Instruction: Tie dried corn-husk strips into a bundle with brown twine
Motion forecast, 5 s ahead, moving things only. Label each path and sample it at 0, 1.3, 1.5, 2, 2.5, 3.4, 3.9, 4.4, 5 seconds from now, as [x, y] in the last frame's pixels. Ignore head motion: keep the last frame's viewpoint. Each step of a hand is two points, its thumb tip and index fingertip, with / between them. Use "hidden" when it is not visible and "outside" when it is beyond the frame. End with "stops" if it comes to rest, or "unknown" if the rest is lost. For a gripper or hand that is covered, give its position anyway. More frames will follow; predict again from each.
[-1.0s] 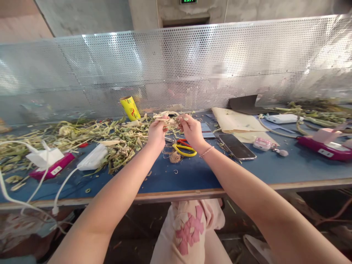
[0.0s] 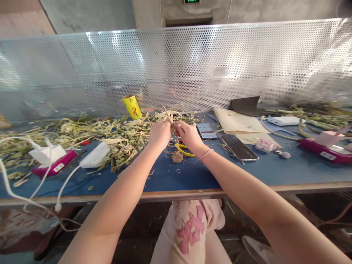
left hand: [169, 126]/[171, 126] [175, 117]/[173, 124] [176, 117]/[174, 128] [174, 117]/[173, 123] [169, 117]/[169, 124] [174, 122]/[176, 123] [180, 128]/[174, 121] [176, 125]/[176, 128] [177, 125]/[177, 129]
right hand: [176, 127]/[173, 128] [180, 119]/[180, 126] [183, 118]/[182, 123] [180, 120]/[179, 125] [177, 122]/[175, 126] [183, 121]/[182, 121] [180, 123]/[182, 123] [182, 122]/[186, 122] [176, 129]/[175, 125]

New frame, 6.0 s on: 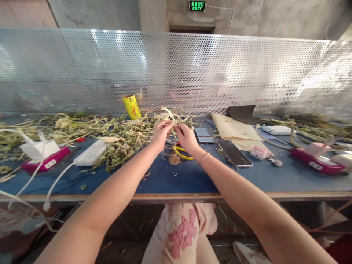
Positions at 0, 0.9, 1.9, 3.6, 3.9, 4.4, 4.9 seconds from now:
left hand: [175, 120]/[173, 125] [175, 126]/[175, 128] [170, 125]/[169, 129] [177, 128]/[176, 129] unknown
right hand: [176, 128]/[179, 134] [177, 126]/[176, 130] [187, 120]/[186, 123] [181, 127]/[178, 131] [180, 127]/[177, 131] [178, 125]/[180, 130] [180, 126]/[180, 131]

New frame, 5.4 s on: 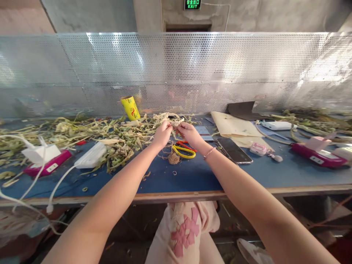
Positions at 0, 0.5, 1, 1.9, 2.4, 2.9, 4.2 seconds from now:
left hand: [171, 127]/[171, 129] [172, 124]/[170, 130] [172, 125]/[169, 130] [173, 126]/[172, 128] [174, 128]/[176, 128] stops
right hand: [176, 127]/[178, 132] [177, 122]/[179, 129] [177, 122]/[178, 128] [181, 119]/[183, 129] [182, 118]/[185, 125] [183, 118]/[187, 125] [180, 120]/[186, 126]

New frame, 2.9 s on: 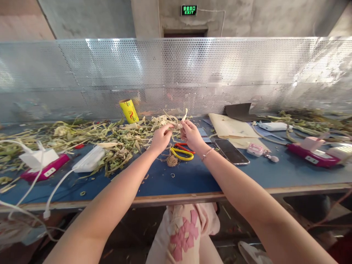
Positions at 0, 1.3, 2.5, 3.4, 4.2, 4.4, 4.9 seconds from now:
left hand: [172, 131]/[175, 130] [172, 134]/[175, 132] [180, 134]/[175, 129] [183, 133]/[176, 133] [182, 132]/[178, 133] [183, 131]/[178, 134] [182, 134]/[177, 134]

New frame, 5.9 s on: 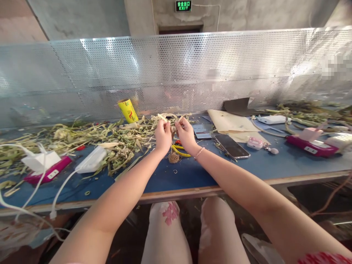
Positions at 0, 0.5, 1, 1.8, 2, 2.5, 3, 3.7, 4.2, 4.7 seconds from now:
bundle of dried corn-husk strips: [172, 124] [176, 124] [178, 126] [178, 127] [178, 127] [179, 130] [177, 128] [171, 127] [172, 128] [175, 127]
left hand: [170, 122]/[167, 129] [176, 125]/[172, 128] [178, 129]/[176, 132] [173, 124]/[174, 125] [172, 122]/[172, 120] [178, 129]/[176, 129] [177, 126]/[174, 129] [173, 124]/[167, 129] [175, 128]/[172, 128] [178, 132]/[174, 132]
right hand: [175, 122]/[179, 127] [180, 118]/[185, 125] [180, 118]/[184, 125] [180, 116]/[184, 123] [179, 117]/[183, 124] [176, 120]/[179, 125] [175, 124]/[177, 125] [178, 133]/[173, 122] [174, 128]/[175, 129] [173, 124]/[177, 127]

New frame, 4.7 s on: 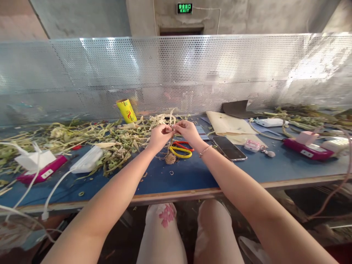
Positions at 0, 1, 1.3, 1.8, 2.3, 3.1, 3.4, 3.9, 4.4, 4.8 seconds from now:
left hand: [176, 133]/[172, 133] [178, 134]/[173, 132] [179, 135]/[174, 132] [172, 125]/[169, 129] [174, 127]/[172, 129] [169, 130]/[171, 127] [173, 132]/[174, 126] [175, 130]/[172, 126] [174, 129]/[171, 126] [174, 128]/[169, 126]

